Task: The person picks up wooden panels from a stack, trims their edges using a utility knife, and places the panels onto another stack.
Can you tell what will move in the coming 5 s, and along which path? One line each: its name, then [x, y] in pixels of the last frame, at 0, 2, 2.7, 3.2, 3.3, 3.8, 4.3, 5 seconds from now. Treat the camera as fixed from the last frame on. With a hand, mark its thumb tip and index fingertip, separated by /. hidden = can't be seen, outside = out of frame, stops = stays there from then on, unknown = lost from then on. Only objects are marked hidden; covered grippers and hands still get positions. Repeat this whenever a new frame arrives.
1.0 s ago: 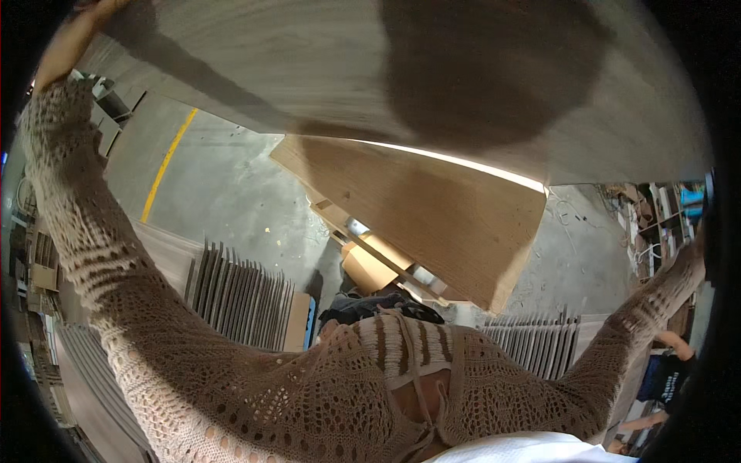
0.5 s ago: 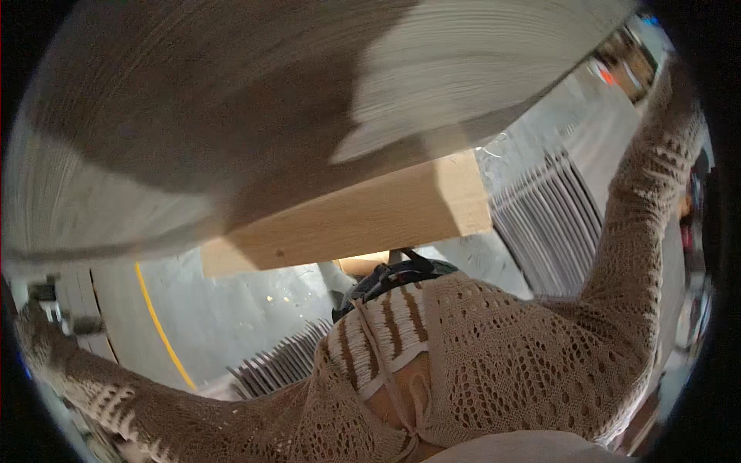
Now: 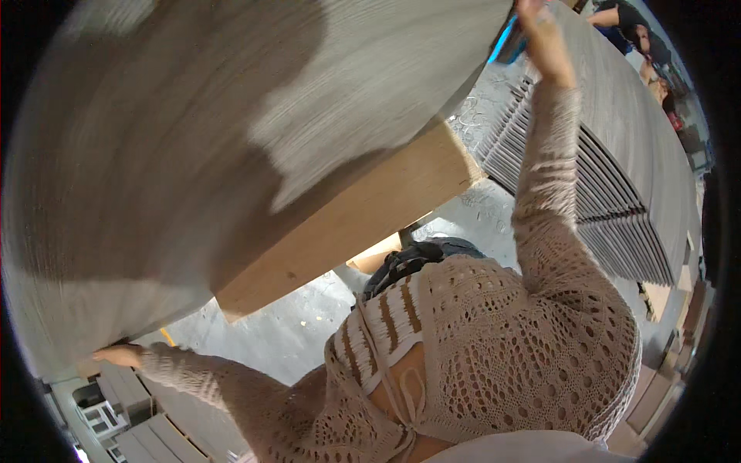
grey wood-grain panel: [220, 139] [337, 168] [354, 200] stops
blue utility knife: [505, 39] [518, 184] [519, 163] [512, 187] [509, 182] [518, 179] [517, 188] [505, 237]
left hand: [82, 353]/[82, 350] [244, 231]/[223, 231] [373, 162]/[340, 152] [372, 151]/[340, 148] [373, 150]/[338, 146] [371, 155]/[337, 153] [373, 149]/[338, 146] unknown
right hand: [528, 1]/[513, 1] [498, 184]/[502, 187] [509, 172]/[503, 150] [518, 188]/[517, 176] [518, 184]/[515, 173] [517, 186]/[517, 176] [520, 193]/[516, 184] [505, 247]/[498, 230]

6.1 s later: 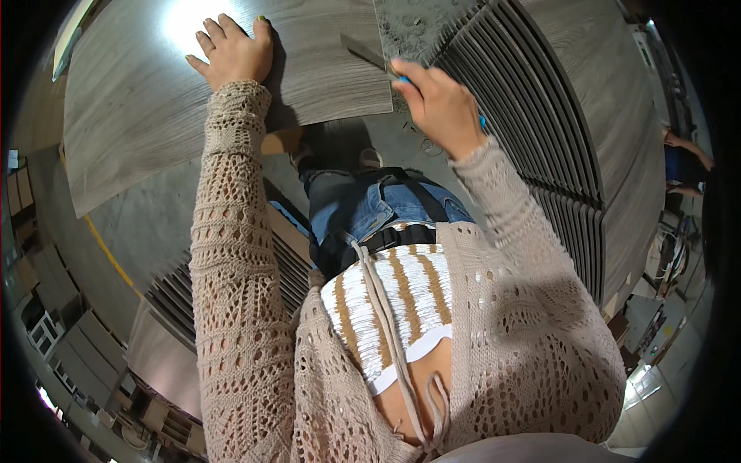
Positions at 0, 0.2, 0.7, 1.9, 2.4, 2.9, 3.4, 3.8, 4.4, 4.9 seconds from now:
grey wood-grain panel: [226, 58] [226, 58] [226, 58] [226, 58] outside [275, 5] [267, 18] [277, 21] stops
blue utility knife: [403, 79] [411, 78] [423, 81] outside [445, 15] [473, 76] [367, 150] [440, 115] [462, 89] [458, 89]
right hand: [398, 90]/[396, 70] [407, 88]/[403, 67] [419, 93]/[418, 70] outside [419, 12]/[435, 24] [453, 71]/[464, 85] [345, 157]/[359, 164] [429, 112]/[435, 104] [460, 97]/[469, 86] [462, 98]/[465, 84]

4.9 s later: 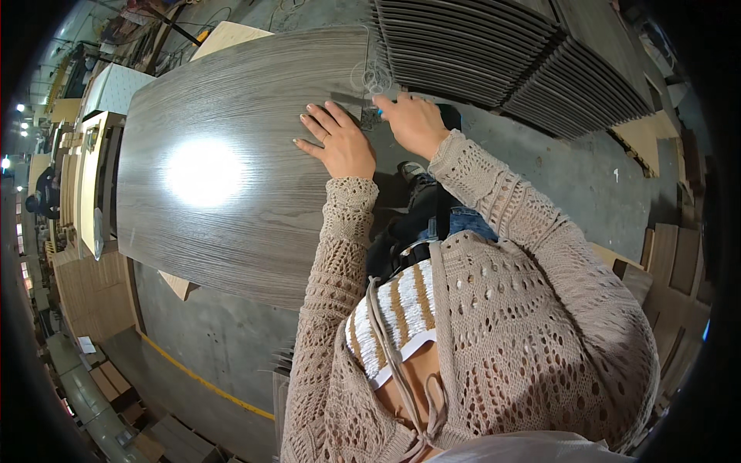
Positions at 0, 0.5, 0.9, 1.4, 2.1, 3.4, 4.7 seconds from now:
blue utility knife: [382, 111] [386, 94] [385, 72] [374, 82] [401, 118] [407, 86] [397, 61]
left hand: [351, 136]/[326, 105] [349, 135]/[325, 105] [349, 136]/[326, 104] [346, 141]/[319, 111] [357, 116]/[330, 89] [375, 116]/[349, 87] [362, 128]/[339, 104]
right hand: [390, 115]/[384, 103] [387, 102]/[388, 90] [384, 76]/[391, 72] [373, 86]/[379, 79] [399, 121]/[401, 109] [401, 90]/[402, 79] [385, 61]/[387, 52]

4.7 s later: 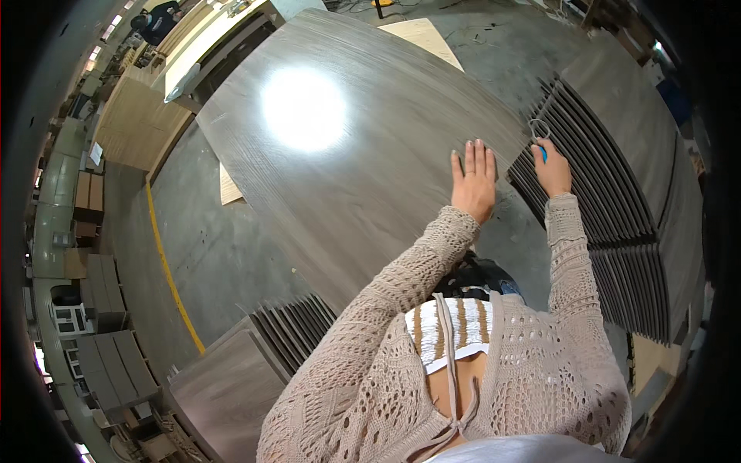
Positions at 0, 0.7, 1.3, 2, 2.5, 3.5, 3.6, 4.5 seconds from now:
grey wood-grain panel: [353, 139] [353, 139] [353, 139] [353, 139] [340, 141] [377, 113] [383, 112] [422, 125]
blue utility knife: [542, 153] [528, 187] [534, 157] [436, 80] [484, 118] [459, 223] [472, 205] [526, 160]
left hand: [488, 180]/[486, 150] [485, 178]/[500, 151] [469, 175]/[472, 142] [451, 177]/[456, 145] [329, 250]/[308, 238] [322, 145]/[295, 132] [405, 156]/[375, 127] [445, 213]/[448, 173]
right hand: [535, 147]/[539, 140] [522, 187]/[527, 175] [527, 161]/[528, 152] [429, 86]/[430, 78] [472, 130]/[482, 133] [444, 226]/[450, 211] [470, 207]/[474, 195] [523, 159]/[526, 153]

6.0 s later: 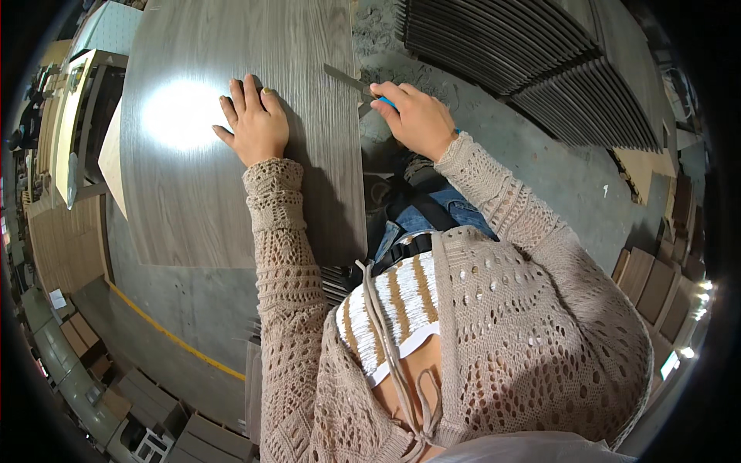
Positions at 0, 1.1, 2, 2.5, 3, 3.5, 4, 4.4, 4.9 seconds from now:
grey wood-grain panel: [237, 98] [237, 98] [237, 98] [237, 98] [237, 98] [248, 102] [258, 96] [257, 108] [248, 108]
blue utility knife: [384, 101] [371, 56] [379, 15] [383, 18] [390, 15] [394, 37] [432, 52] [446, 113] [471, 107]
left hand: [264, 93]/[246, 78] [267, 89]/[249, 73] [277, 146]/[259, 125] [258, 207]/[238, 188] [244, 260]/[222, 245] [354, 304]/[307, 276] [274, 319]/[233, 295] [261, 231]/[207, 201] [387, 110]/[360, 61]
right hand: [380, 106]/[380, 93] [364, 57]/[368, 47] [373, 17]/[377, 13] [377, 19]/[380, 18] [382, 14]/[387, 14] [366, 24]/[385, 29] [402, 45]/[421, 58] [425, 110]/[433, 109] [464, 109]/[465, 96]

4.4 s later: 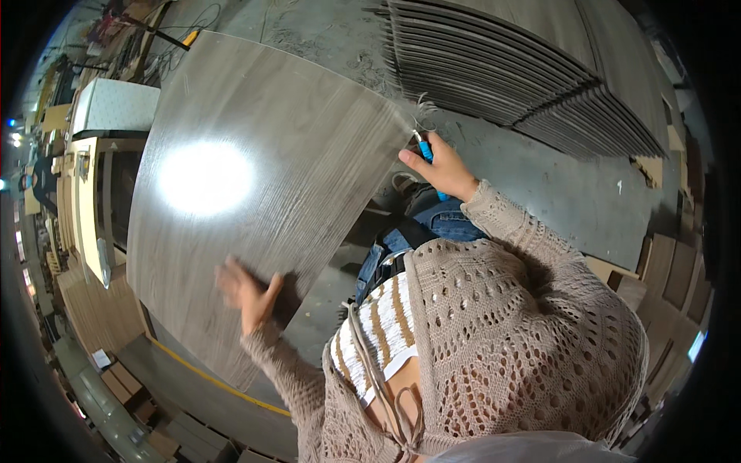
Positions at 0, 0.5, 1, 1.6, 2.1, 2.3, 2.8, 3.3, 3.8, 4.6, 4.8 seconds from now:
blue utility knife: [425, 150] [448, 140] [423, 108] [442, 133] [418, 114] [436, 109] [439, 113] [402, 104] [422, 124] [388, 104] [368, 100]
left hand: [281, 278]/[229, 259] [372, 155]/[336, 118] [361, 159]/[338, 120] [354, 158]/[334, 118] [354, 160]/[330, 117] [357, 159]/[333, 118] [357, 169]/[337, 126] [354, 182]/[336, 138] [349, 191]/[317, 148] [347, 211]/[314, 166] [343, 213]/[315, 168]
right hand: [404, 154]/[413, 147] [441, 143]/[441, 129] [413, 112]/[414, 99] [432, 138]/[433, 124] [409, 117]/[411, 105] [422, 110]/[424, 100] [431, 121]/[425, 107] [397, 113]/[389, 99] [418, 136]/[409, 121] [384, 117]/[374, 101] [368, 112]/[359, 98]

